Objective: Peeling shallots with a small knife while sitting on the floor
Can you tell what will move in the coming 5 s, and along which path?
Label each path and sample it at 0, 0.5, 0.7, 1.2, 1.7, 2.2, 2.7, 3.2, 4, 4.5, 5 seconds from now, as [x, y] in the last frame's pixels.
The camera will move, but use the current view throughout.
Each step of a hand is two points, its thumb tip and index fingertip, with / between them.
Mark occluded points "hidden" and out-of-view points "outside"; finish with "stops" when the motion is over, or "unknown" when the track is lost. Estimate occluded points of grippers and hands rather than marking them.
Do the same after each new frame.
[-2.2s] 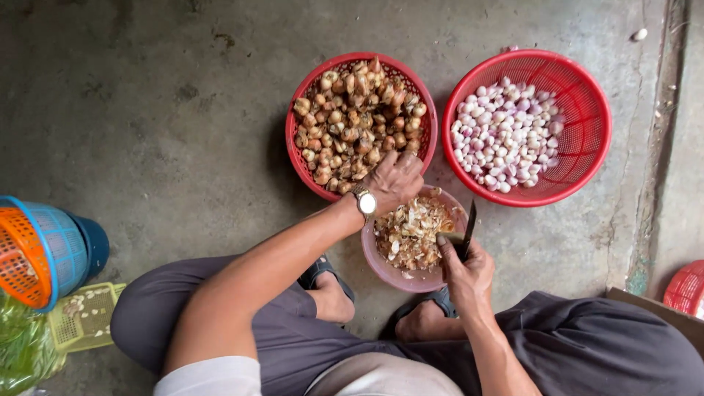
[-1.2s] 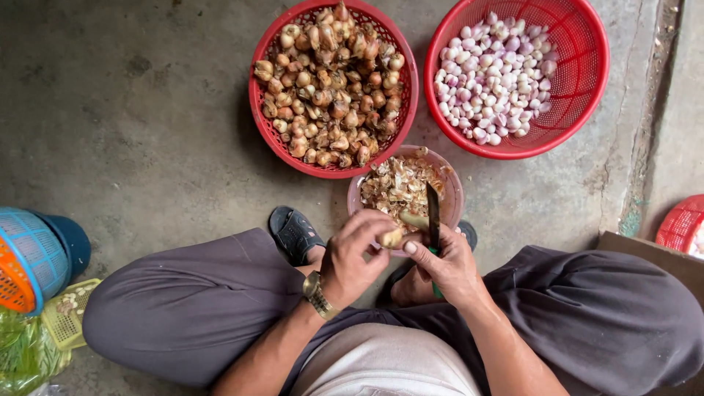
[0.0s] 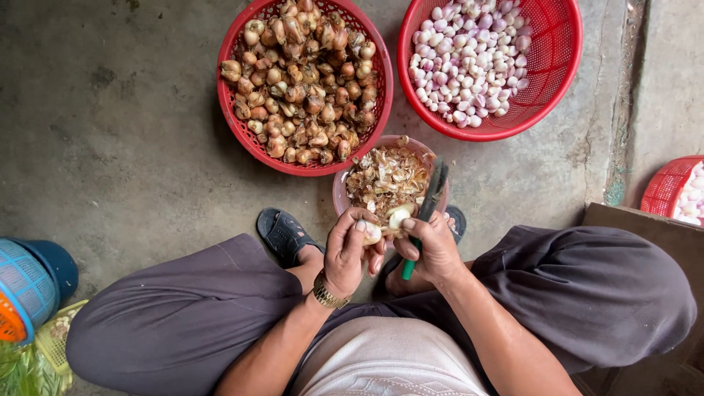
small knife with green handle: [425, 216] [412, 212] [406, 216] [386, 240] [387, 238] [393, 239] [391, 234] [395, 229] [391, 239] [399, 236] [391, 240]
small round shallot: [372, 232] [385, 219] [376, 226] [365, 216] [366, 222] [367, 221] [365, 216] [366, 214] [366, 227] [375, 230] [371, 227]
pale purple shallot: hidden hidden [360, 226] [344, 222] [347, 231] [348, 227] [345, 222] [347, 220] [344, 232] [351, 233] [351, 228]
left hand: [362, 223]/[373, 220] [380, 223]/[387, 199] [382, 231]/[382, 212] [373, 230]/[361, 205] [380, 237]/[360, 221] [372, 220]/[370, 215] [368, 222]/[363, 207] [367, 222]/[364, 202] [376, 236]/[364, 223] [379, 239]/[373, 222] [376, 233]/[371, 220]
right hand: [401, 222]/[400, 221] [389, 224]/[387, 195] [381, 228]/[396, 178] [388, 257]/[372, 207] [387, 253]/[372, 212] [388, 242]/[378, 215] [389, 239]/[376, 198] [398, 235]/[384, 208] [393, 256]/[381, 214] [402, 247]/[389, 218] [391, 251]/[378, 224]

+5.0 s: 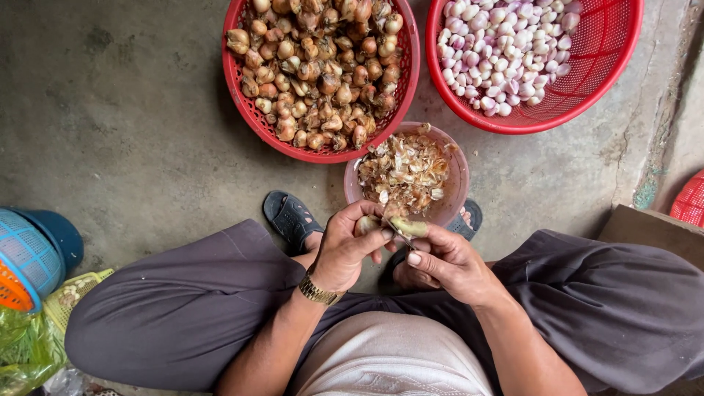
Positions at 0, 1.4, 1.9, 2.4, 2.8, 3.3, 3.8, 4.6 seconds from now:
small knife with green handle: [409, 244] [439, 216] [413, 238] [418, 237] [420, 234] [422, 231] [437, 216] [421, 233]
small round shallot: [387, 225] [390, 224] [387, 215] [389, 223] [388, 222] [390, 213] [535, 103] hidden
pale purple shallot: [366, 225] [372, 222] [365, 217] [366, 222] [366, 220] [367, 214] [478, 113] [390, 216]
left hand: [393, 233]/[388, 218] [391, 224]/[396, 204] [387, 217]/[381, 208] [393, 231]/[384, 212] [392, 229]/[382, 213] [392, 219]/[379, 205] [505, 115]/[497, 104] [397, 224]/[391, 204]
right hand: [408, 256]/[396, 226] [437, 221]/[435, 187] [408, 250]/[397, 195] [416, 247]/[398, 209] [417, 244]/[401, 208] [419, 238]/[409, 204] [432, 205]/[435, 174] [423, 235]/[406, 199]

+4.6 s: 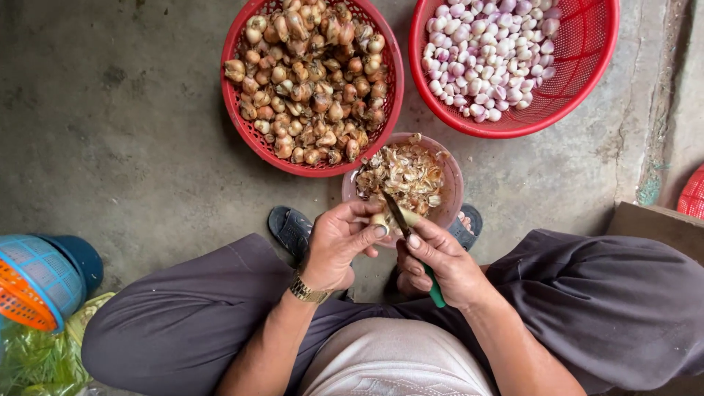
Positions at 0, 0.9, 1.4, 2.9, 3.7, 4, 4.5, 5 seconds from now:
small knife with green handle: [409, 236] [398, 245] [401, 246] [402, 237] [402, 233] [408, 226] [401, 231] [399, 234]
pale purple shallot: [380, 222] [369, 212] [375, 229] [374, 212] [375, 214] [379, 213] [375, 211] [373, 212]
left hand: [385, 229]/[381, 210] [382, 230]/[366, 198] [394, 245]/[372, 222] [378, 218]/[370, 198] [382, 220]/[362, 208] [378, 214]/[366, 203] [381, 217]/[363, 209] [377, 218]/[361, 208]
right hand: [411, 238]/[393, 204] [397, 265]/[388, 215] [400, 261]/[388, 222] [398, 247]/[387, 201] [397, 243]/[386, 205] [405, 232]/[396, 203] [398, 243]/[388, 203] [395, 247]/[385, 204]

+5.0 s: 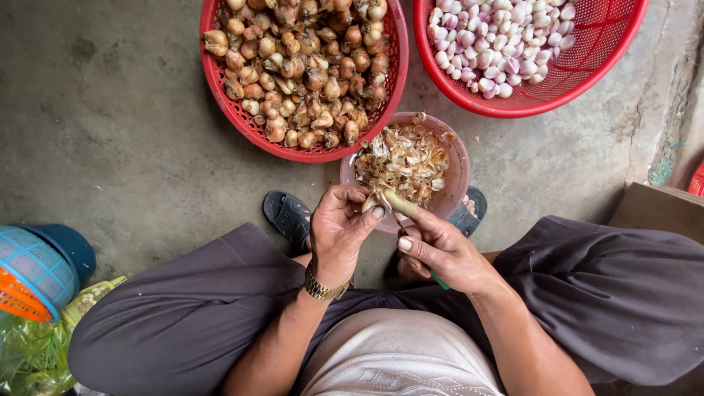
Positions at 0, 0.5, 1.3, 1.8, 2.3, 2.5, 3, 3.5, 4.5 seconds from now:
small knife with green handle: [404, 230] [413, 219] [404, 224] [413, 221] [416, 223] [414, 223] [405, 227] [403, 226] [404, 234]
pale purple shallot: [375, 204] [387, 203] [377, 204] [375, 203] [367, 198] [383, 207] [373, 208] [363, 208] [363, 214]
left hand: [380, 211]/[361, 200] [378, 204]/[375, 189] [378, 213]/[373, 190] [376, 212]/[367, 198] [371, 205]/[367, 186] [382, 212]/[380, 197] [387, 215]/[374, 199] [386, 212]/[373, 194] [382, 216]/[372, 205]
right hand: [399, 243]/[389, 196] [410, 230]/[404, 193] [404, 237]/[392, 196] [410, 230]/[400, 192] [418, 234]/[403, 199] [417, 232]/[400, 198] [404, 238]/[391, 193] [402, 241]/[393, 201] [404, 250]/[390, 197]

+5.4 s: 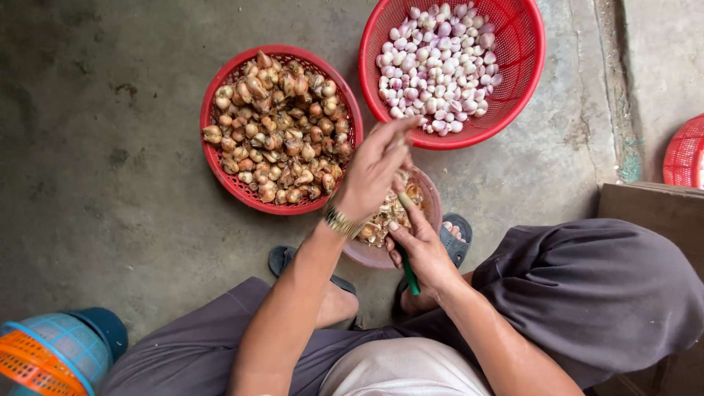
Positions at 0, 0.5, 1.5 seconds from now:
small knife with green handle: [403, 251] [383, 256] [381, 257]
left hand: [404, 147]/[418, 125] [355, 239]/[346, 214] [358, 250]/[346, 237]
right hand: [392, 223]/[396, 190] [380, 260]/[367, 216] [373, 260]/[357, 231]

